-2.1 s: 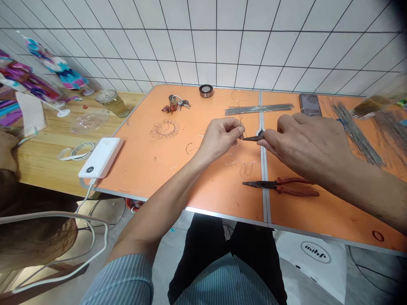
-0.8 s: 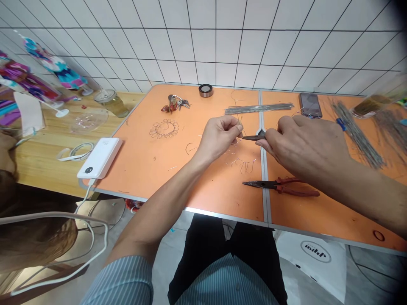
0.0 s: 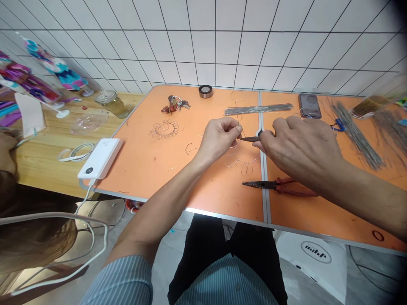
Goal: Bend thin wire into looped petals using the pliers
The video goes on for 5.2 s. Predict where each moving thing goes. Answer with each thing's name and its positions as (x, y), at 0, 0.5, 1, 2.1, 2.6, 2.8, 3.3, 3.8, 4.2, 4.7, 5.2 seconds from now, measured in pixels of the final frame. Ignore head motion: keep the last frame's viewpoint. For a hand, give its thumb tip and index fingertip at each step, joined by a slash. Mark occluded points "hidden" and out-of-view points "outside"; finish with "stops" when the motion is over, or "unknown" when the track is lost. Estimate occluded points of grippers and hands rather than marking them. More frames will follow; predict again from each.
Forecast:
left hand: (240, 128)/(240, 136) (241, 129)/(242, 136) (242, 130)/(242, 137) (246, 130)/(241, 134) (246, 130)/(241, 134) (246, 132)/(242, 135) (247, 135)/(242, 138) (246, 136)/(242, 138) (245, 135)/(241, 138) stops
right hand: (262, 142)/(273, 151) (262, 140)/(278, 146) (260, 143)/(277, 148) (260, 147)/(263, 157) (258, 144)/(261, 154) (257, 145)/(261, 156) (256, 147)/(262, 155) (255, 146)/(267, 155) (256, 146)/(269, 154) unknown

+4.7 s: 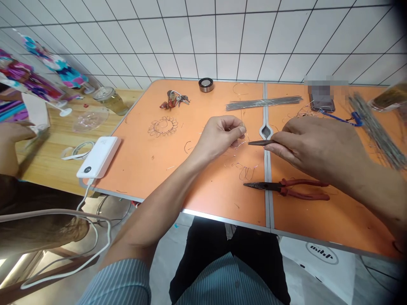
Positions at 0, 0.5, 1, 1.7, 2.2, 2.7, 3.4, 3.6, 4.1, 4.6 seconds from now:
yellow-handled small pliers: (260, 142) (261, 139) (261, 141) (272, 161) (265, 164) stops
thin wire ring with looped petals: (241, 156) (240, 154) (240, 155) (239, 152) (245, 151) (248, 150) (250, 159) (250, 158) stops
left hand: (246, 129)/(244, 135) (244, 129)/(244, 137) (245, 131)/(245, 138) (248, 122)/(243, 125) (249, 127)/(245, 130) (261, 129)/(253, 134) (253, 126)/(246, 130) (253, 125)/(246, 128) (252, 126)/(247, 129) (250, 127)/(246, 129)

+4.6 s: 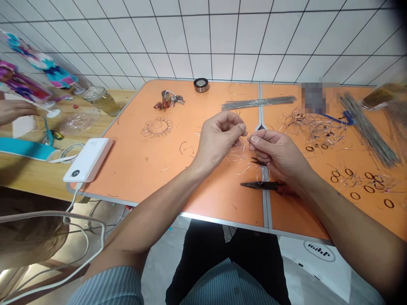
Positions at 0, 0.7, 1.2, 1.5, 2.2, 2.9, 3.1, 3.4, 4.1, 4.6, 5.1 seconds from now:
thin wire ring with looped petals: (247, 154) (241, 151) (241, 153) (240, 154) (244, 164) (241, 167) (242, 166) (237, 162) (240, 163) (240, 160) (241, 160)
left hand: (246, 125)/(242, 128) (242, 126)/(241, 125) (244, 128)/(244, 126) (243, 128)/(244, 127) (262, 143)/(254, 144) (254, 148)/(253, 144) (249, 149)/(250, 150) (247, 148)/(248, 150) (250, 150)/(249, 151) (251, 144)/(248, 146) (251, 143)/(249, 144)
right hand: (246, 137)/(252, 145) (245, 139)/(249, 144) (244, 142)/(248, 150) (245, 142)/(249, 152) (260, 130)/(253, 119) (267, 138)/(246, 138) (267, 137)/(252, 143) (271, 132)/(256, 142) (261, 131)/(255, 142) (256, 133)/(259, 142) (258, 134)/(258, 142)

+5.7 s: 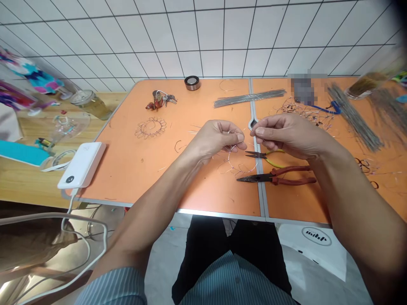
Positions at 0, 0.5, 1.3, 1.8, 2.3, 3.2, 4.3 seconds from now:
thin wire ring with looped petals: (239, 154) (242, 156) (240, 156) (244, 117) (263, 111) stops
left hand: (247, 137)/(242, 139) (256, 140)/(243, 140) (251, 136)/(241, 138) (227, 89)/(231, 112) (233, 94)/(250, 123) (259, 137)/(253, 125) (255, 122)/(252, 125)
right hand: (250, 132)/(256, 136) (254, 137)/(254, 138) (241, 137)/(249, 140) (259, 116)/(263, 116) (275, 104)/(277, 104) (277, 104)/(278, 105) (275, 104)/(275, 105)

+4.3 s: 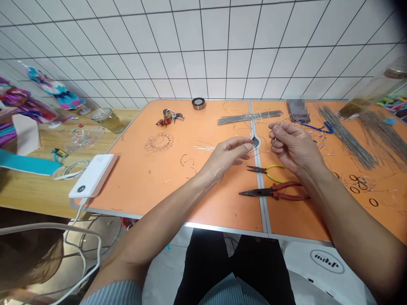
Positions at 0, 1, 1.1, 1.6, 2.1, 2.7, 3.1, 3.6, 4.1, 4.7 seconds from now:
thin wire ring with looped petals: (259, 132) (247, 142) (247, 142) (242, 148) (238, 156) (239, 160) (241, 161) (243, 164) (244, 167) (248, 174)
left hand: (255, 140)/(252, 142) (234, 131)/(233, 137) (233, 131)/(233, 137) (236, 131)/(234, 138) (240, 135)/(237, 141) (246, 148)/(243, 150) (245, 148)/(242, 150) (251, 156)/(246, 156) (253, 160)/(248, 160) (251, 163)/(248, 165)
right hand: (271, 127)/(271, 126) (261, 130)/(264, 131) (261, 130)/(264, 131) (255, 139)/(255, 140) (251, 147)/(247, 149) (247, 148)/(247, 148) (250, 144)/(251, 147) (250, 146)/(252, 149) (250, 151)/(252, 150) (253, 159)/(253, 154)

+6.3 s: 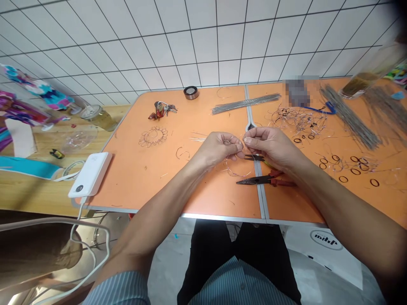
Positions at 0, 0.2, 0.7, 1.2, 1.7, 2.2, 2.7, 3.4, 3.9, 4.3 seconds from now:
yellow-handled small pliers: (262, 158) (262, 158) (262, 158) (262, 158) (262, 158) (264, 158) (262, 153) (254, 144) (250, 144) (250, 145)
thin wire ring with looped petals: (240, 159) (241, 160) (243, 165) (241, 162) (235, 165) (229, 159) (230, 152) (231, 154) stops
left hand: (250, 149)/(243, 150) (248, 150)/(241, 150) (245, 150)/(242, 153) (246, 151)/(241, 152) (254, 151)/(241, 153) (242, 136)/(236, 140) (238, 132)/(232, 136) (241, 131)/(233, 138) (239, 133)/(235, 138) (237, 133)/(235, 139)
right hand: (238, 143)/(245, 141) (238, 142)/(244, 140) (243, 141)/(239, 138) (243, 139)/(240, 139) (238, 144)/(242, 140) (271, 162)/(272, 157) (259, 159)/(265, 161) (254, 148)/(261, 150) (250, 148)/(262, 152) (250, 149)/(263, 152)

